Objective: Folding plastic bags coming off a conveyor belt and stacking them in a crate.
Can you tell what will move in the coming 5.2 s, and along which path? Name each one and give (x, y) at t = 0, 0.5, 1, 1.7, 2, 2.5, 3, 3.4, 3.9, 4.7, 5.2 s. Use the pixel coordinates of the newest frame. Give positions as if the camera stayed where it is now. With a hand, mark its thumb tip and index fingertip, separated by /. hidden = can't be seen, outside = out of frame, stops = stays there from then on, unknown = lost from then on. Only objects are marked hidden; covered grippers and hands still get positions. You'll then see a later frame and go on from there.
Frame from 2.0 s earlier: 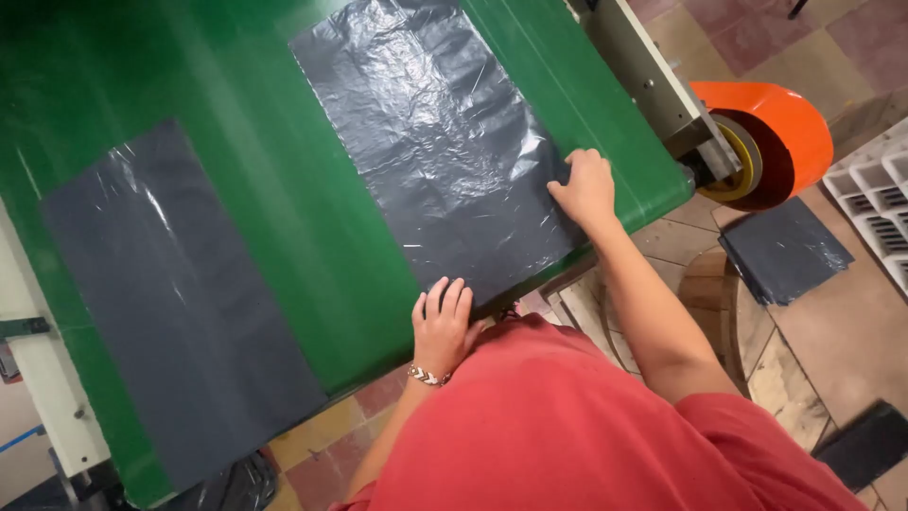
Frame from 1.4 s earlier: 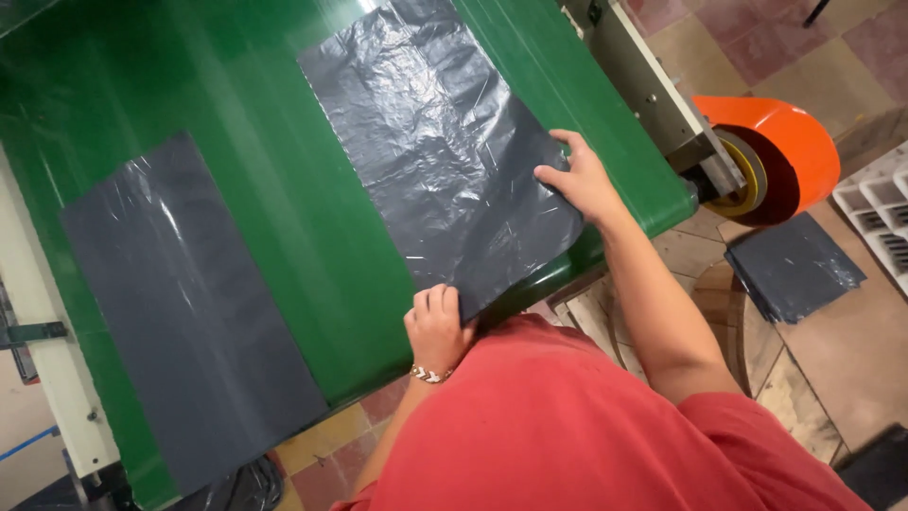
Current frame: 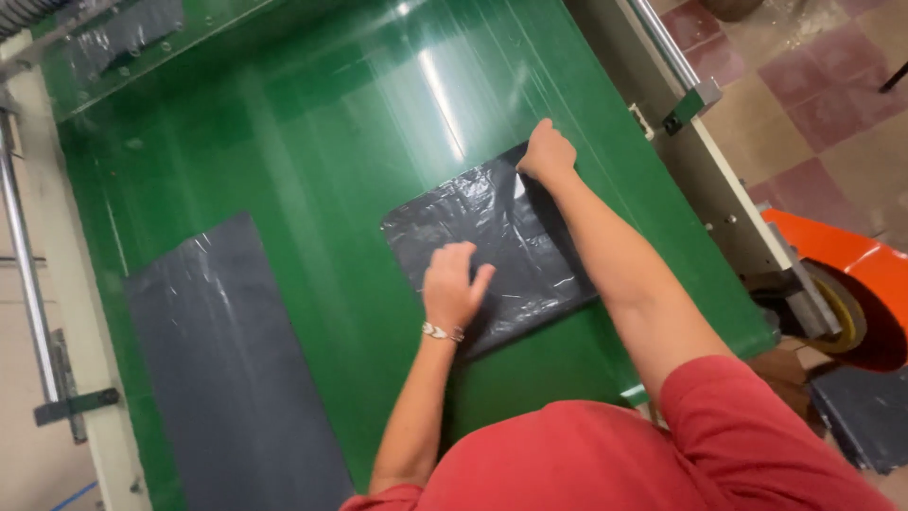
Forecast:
dark gray plastic bag: (491, 250) (495, 286) (509, 297) (513, 304) (527, 295) (549, 298) (539, 300) stops
dark gray plastic bag: (234, 376) (234, 376) (234, 376) (234, 376) (234, 376) (234, 376) (234, 376) (248, 375) (263, 358) (293, 292) (271, 325)
left hand: (490, 266)/(473, 248) (380, 271)/(440, 264) (421, 317)/(397, 303) (490, 372)/(449, 318) (491, 374)/(481, 371) (521, 295)/(497, 299) (499, 358)/(466, 330) outside outside (143, 285)/(104, 279) (67, 351)/(149, 328)
right hand: (515, 172)/(543, 135) (543, 224)/(531, 203) (610, 292)/(592, 289) (554, 265)/(571, 218) (508, 380)/(486, 339) (574, 313)/(563, 311) (592, 341)/(593, 325) outside outside/(296, 508) (234, 246)/(227, 216) (199, 314)/(187, 313)

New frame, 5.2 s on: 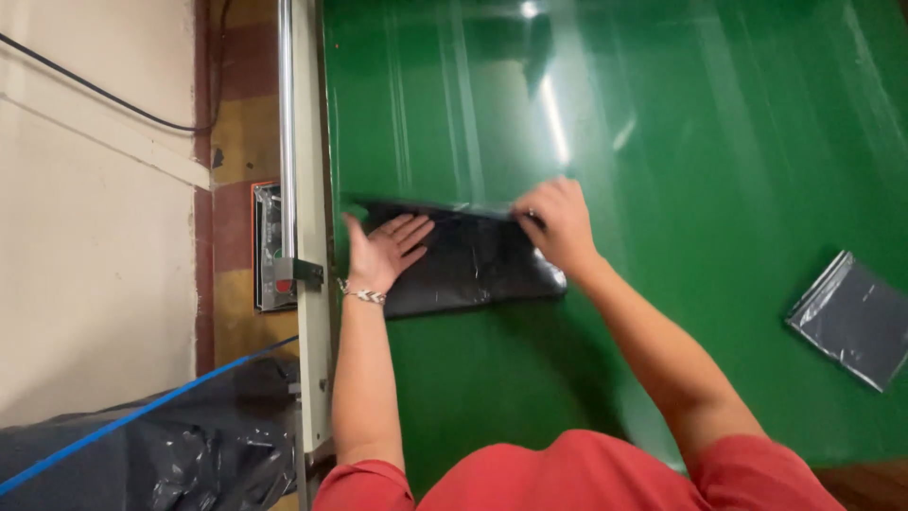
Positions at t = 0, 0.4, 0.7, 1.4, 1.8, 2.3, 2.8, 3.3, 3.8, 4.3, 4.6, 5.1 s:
dark gray plastic bag: (853, 319) (853, 319) (853, 319) (853, 319) (853, 319) (853, 319) (848, 308) (807, 301) outside outside outside outside
dark gray plastic bag: (461, 258) (457, 264) (466, 266) (483, 301) (494, 313) (525, 324) (838, 304) (802, 297) outside outside outside outside
left hand: (345, 210)/(415, 215) (383, 257)/(356, 244) (476, 271)/(453, 228) (465, 390)/(456, 384) (467, 316)/(446, 326) (535, 332)/(524, 330) (870, 287)/(839, 278) (844, 284)/(814, 263) outside outside outside outside
right hand: (517, 217)/(517, 212) (522, 306)/(526, 283) (455, 281)/(470, 228) (458, 384)/(446, 366) (527, 339)/(518, 333) (559, 353)/(571, 324) outside outside outside outside outside outside

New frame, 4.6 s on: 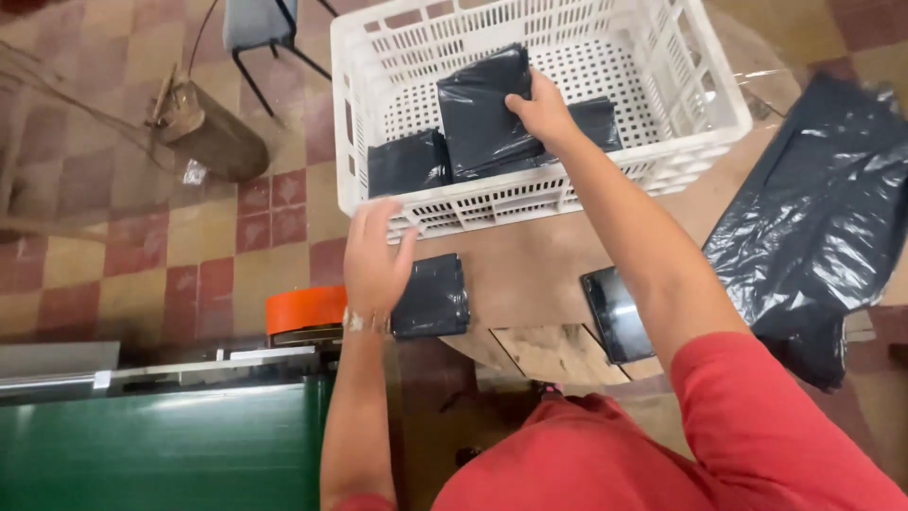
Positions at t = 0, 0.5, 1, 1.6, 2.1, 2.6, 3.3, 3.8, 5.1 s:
dark gray plastic bag: (487, 116) (493, 151) (490, 155) (490, 155) hidden hidden hidden hidden hidden
dark gray plastic bag: (487, 112) (493, 149) (490, 154) (490, 154) hidden hidden hidden hidden hidden
left hand: (412, 226)/(403, 206) (477, 173)/(488, 136) (512, 154)/(511, 121) (510, 392)/(507, 374) (496, 505)/(494, 485) outside (533, 488)/(517, 464) (560, 472)/(542, 451) outside
right hand: (509, 95)/(508, 76) (512, 131)/(520, 125) (584, 311)/(633, 264) (597, 316)/(636, 268) (605, 366)/(659, 320) (607, 369)/(662, 330) (602, 290)/(597, 267) (629, 331)/(622, 330) (296, 485)/(289, 465)

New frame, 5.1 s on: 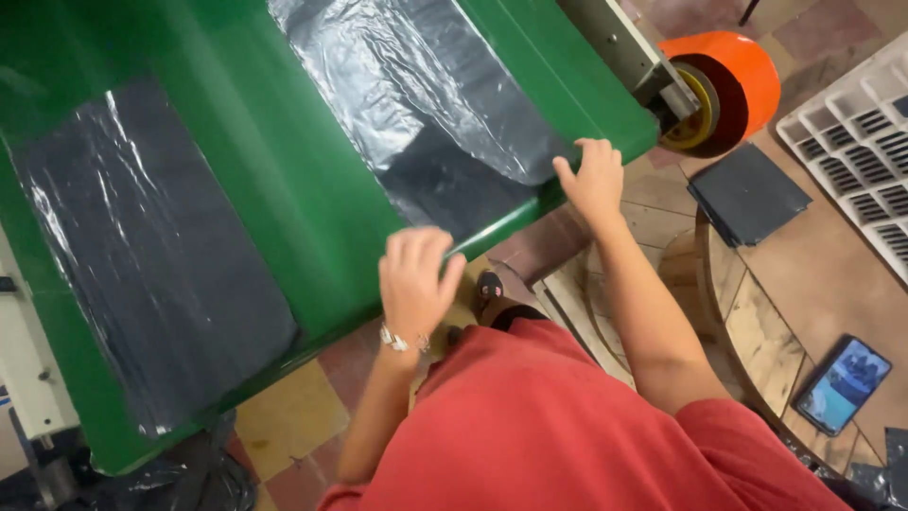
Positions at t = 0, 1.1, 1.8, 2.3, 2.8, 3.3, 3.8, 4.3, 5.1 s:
dark gray plastic bag: (418, 106) (383, 16) outside outside (379, 32) (387, 33) (398, 42) (434, 78) (415, 79)
left hand: (463, 256)/(451, 241) (356, 85)/(392, 103) (323, 73)/(311, 78) (326, 7)/(355, 16) (308, 85)/(291, 86) (385, 72)/(338, 41) (386, 115)/(374, 116) (400, 78)/(398, 102) (349, 292)/(291, 254)
right hand: (557, 163)/(579, 145) (497, 33)/(486, 33) outside outside (461, 32)/(448, 22) (391, 55)/(391, 4) (396, 122)/(372, 78) (456, 90)/(447, 95) (368, 251)/(338, 227)

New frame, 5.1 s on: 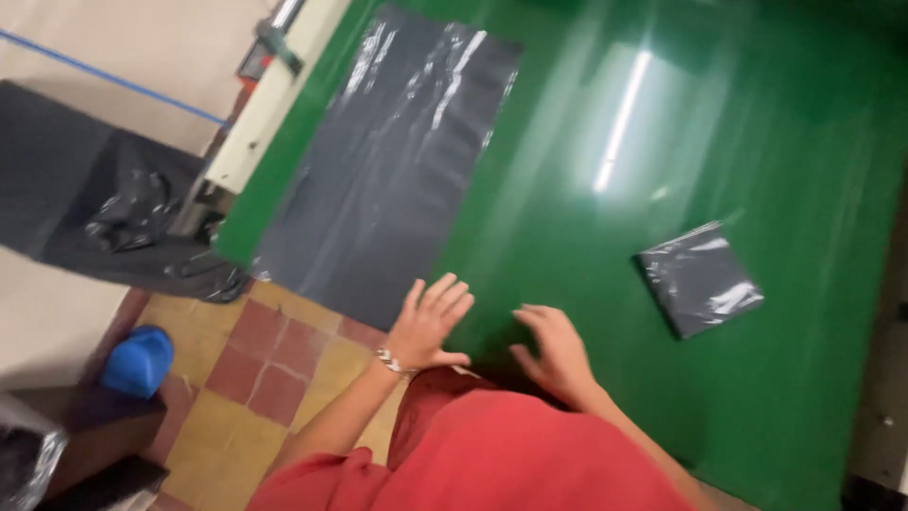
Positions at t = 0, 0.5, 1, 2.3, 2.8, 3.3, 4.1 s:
dark gray plastic bag: (390, 168) (402, 168) (410, 127) (414, 145) (415, 143) (414, 143) (415, 166)
left hand: (471, 362)/(470, 296) (276, 291)/(290, 255) (282, 126)/(280, 121) (332, 15)/(387, 61) (346, 88)/(340, 67) (402, 123)/(405, 89) (344, 207)/(346, 204)
right hand: (514, 349)/(517, 314) (371, 335)/(358, 290) (414, 206)/(416, 185) (432, 85)/(432, 68) (419, 139)/(416, 139) (366, 108)/(400, 77) (349, 207)/(345, 180)

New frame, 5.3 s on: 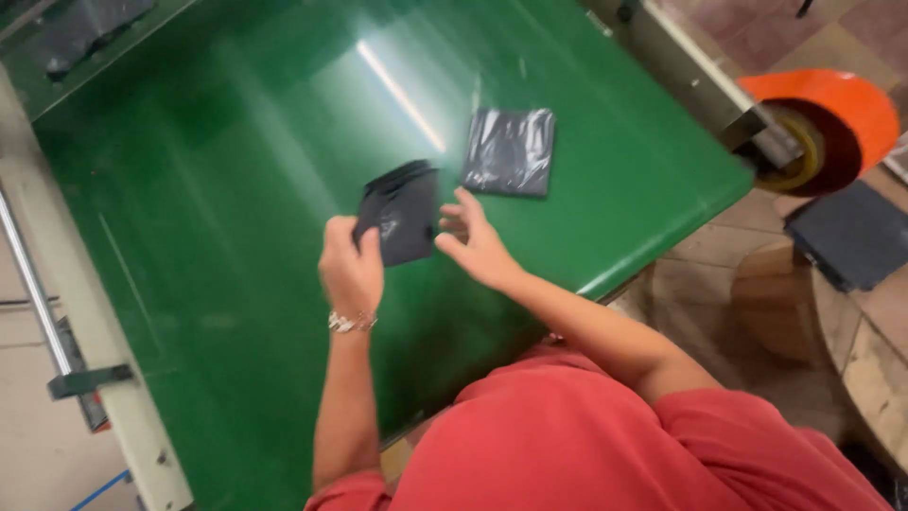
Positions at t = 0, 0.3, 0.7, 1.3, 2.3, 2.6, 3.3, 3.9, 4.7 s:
dark gray plastic bag: (509, 152) (512, 138) (506, 147) (548, 197) (825, 358) outside outside hidden hidden
dark gray plastic bag: (399, 214) (515, 135) (511, 139) (548, 198) (848, 361) outside outside hidden hidden
left hand: (369, 229)/(359, 223) (477, 124)/(462, 128) (490, 132)/(459, 132) (529, 199)/(523, 175) (737, 376)/(738, 378) (804, 410)/(801, 410) (749, 415)/(744, 408) (481, 416)/(475, 400) (431, 367)/(401, 355)
right hand: (438, 239)/(459, 193) (539, 140)/(566, 94) (531, 146)/(552, 98) (545, 210)/(529, 121) (864, 359)/(859, 360) outside outside (572, 306)/(569, 285) (465, 323)/(458, 293)

